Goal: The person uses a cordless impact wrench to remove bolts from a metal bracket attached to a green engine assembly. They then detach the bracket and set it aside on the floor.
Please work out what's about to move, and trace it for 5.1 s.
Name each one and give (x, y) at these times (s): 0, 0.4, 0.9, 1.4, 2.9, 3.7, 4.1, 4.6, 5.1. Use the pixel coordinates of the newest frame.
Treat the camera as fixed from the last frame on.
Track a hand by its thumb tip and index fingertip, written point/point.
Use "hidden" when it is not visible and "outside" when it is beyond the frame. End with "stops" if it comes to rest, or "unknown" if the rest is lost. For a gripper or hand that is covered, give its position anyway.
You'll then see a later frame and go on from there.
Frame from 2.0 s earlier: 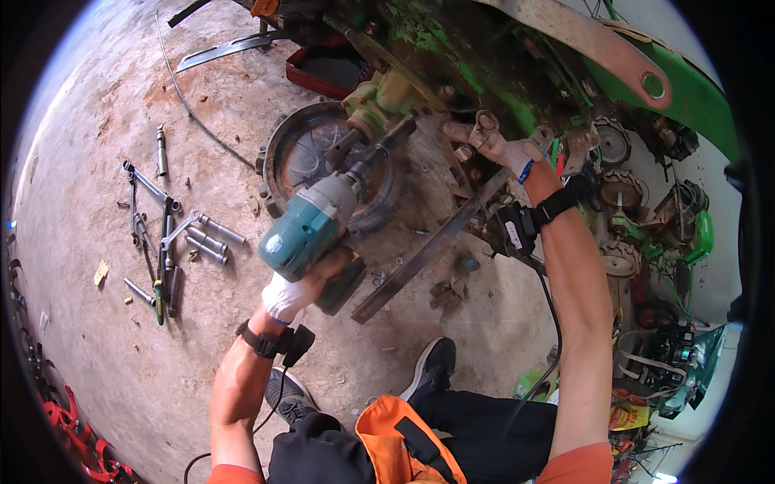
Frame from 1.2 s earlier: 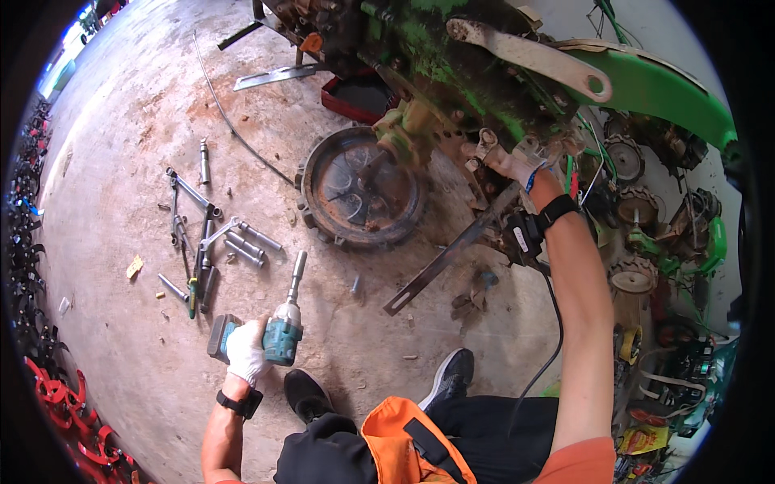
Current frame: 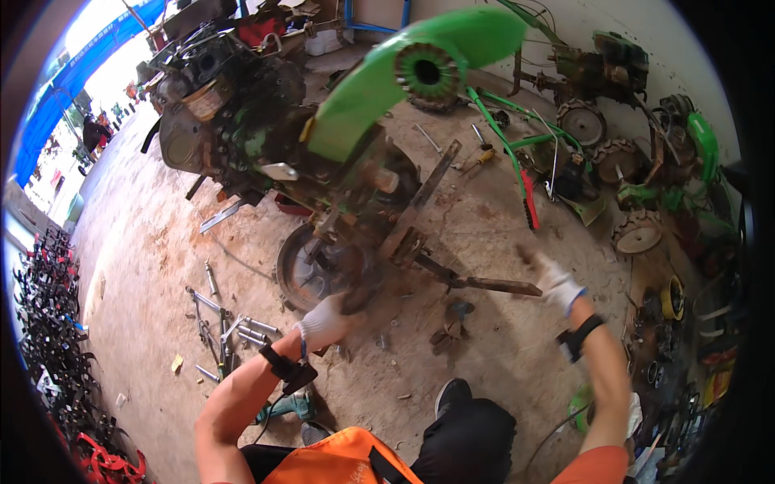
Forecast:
rusty metal hitch bracket: (414, 252) (418, 251) (469, 278) (454, 282) (456, 281) (446, 301) (444, 295) (496, 299) (479, 302)
left hand: (366, 313)/(363, 305) (375, 325)/(368, 320) (443, 348)/(437, 347) (448, 344)/(448, 346) (417, 334)/(416, 335) (355, 308)/(348, 294) (361, 306)/(353, 292) (422, 346)/(413, 335) (426, 362)/(414, 358)
right hand: (511, 280)/(509, 243) (470, 295)/(464, 289) (530, 285)/(520, 277) (498, 254)/(499, 251) (505, 280)/(511, 259) (517, 333)/(501, 328) (519, 321)/(502, 307) (560, 265)/(546, 272) (502, 261)/(488, 257)

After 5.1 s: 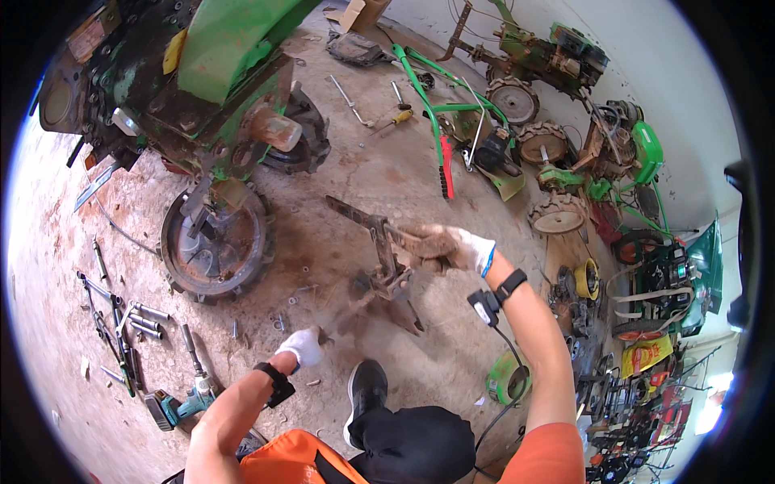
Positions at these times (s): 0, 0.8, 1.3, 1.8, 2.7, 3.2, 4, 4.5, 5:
rusty metal hitch bracket: (387, 278) (389, 288) (380, 288) (402, 279) (383, 285) (383, 282) (394, 281) (403, 279) (378, 291)
left hand: (332, 342)/(318, 337) (283, 341)/(273, 327) (250, 370)/(244, 356) (239, 366)/(236, 361) (353, 278)/(354, 271) (364, 260)/(355, 253) (154, 334)/(155, 331) (130, 375)/(130, 375) (127, 361)/(127, 369)
right hand: (417, 236)/(399, 228) (429, 264)/(408, 254) (427, 249)/(424, 243) (456, 224)/(449, 224) (394, 266)/(393, 253) (389, 269)/(387, 257) (410, 264)/(411, 245) (425, 248)/(424, 237) (399, 260)/(390, 241)

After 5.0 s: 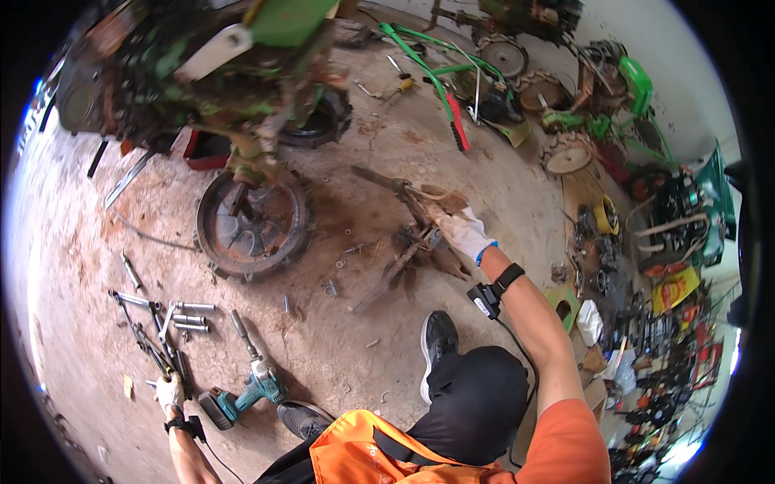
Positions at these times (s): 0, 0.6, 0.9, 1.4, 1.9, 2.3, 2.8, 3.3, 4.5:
rusty metal hitch bracket: (421, 237) (426, 235) (425, 234) (416, 227) (409, 223) (411, 222) (405, 217) (406, 222) (411, 223)
green and yellow handled pliers: (173, 370) (150, 389) (278, 298) (397, 211) (397, 219) (395, 218) (392, 221) (394, 217) (389, 213)
left hand: (173, 371)/(173, 380) (164, 388)/(164, 385) (233, 355)/(234, 321) (384, 269)/(380, 254) (376, 262)/(362, 252) (381, 258)/(364, 249) (384, 253)/(369, 253) (390, 259)/(387, 260) (383, 258)/(383, 260)
right hand: (436, 204)/(424, 188) (436, 204)/(421, 188) (431, 212)/(422, 193) (418, 226)/(422, 201) (403, 226)/(404, 199) (403, 227)/(402, 200) (395, 218)/(393, 200) (397, 217)/(396, 202) (401, 220)/(400, 202)

